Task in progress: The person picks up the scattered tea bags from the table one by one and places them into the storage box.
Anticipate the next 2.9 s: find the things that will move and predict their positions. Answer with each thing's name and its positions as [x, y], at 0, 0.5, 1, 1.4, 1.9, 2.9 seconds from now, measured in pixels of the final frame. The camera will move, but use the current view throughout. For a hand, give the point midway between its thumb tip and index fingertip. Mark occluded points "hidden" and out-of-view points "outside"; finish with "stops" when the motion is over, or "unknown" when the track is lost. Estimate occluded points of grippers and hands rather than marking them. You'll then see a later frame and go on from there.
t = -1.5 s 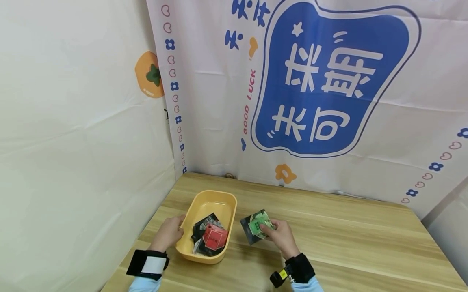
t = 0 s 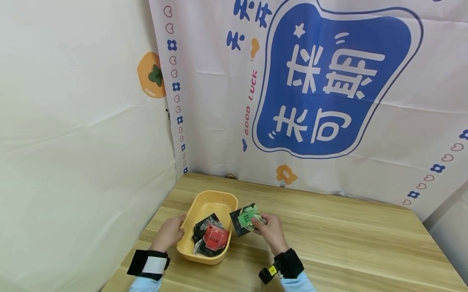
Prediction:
green and black tea bag: [246, 219] [242, 219] [238, 217] [233, 216] [227, 217] [218, 217]
right hand: [245, 217] [241, 218] [238, 216] [233, 215] [227, 215] [217, 217]

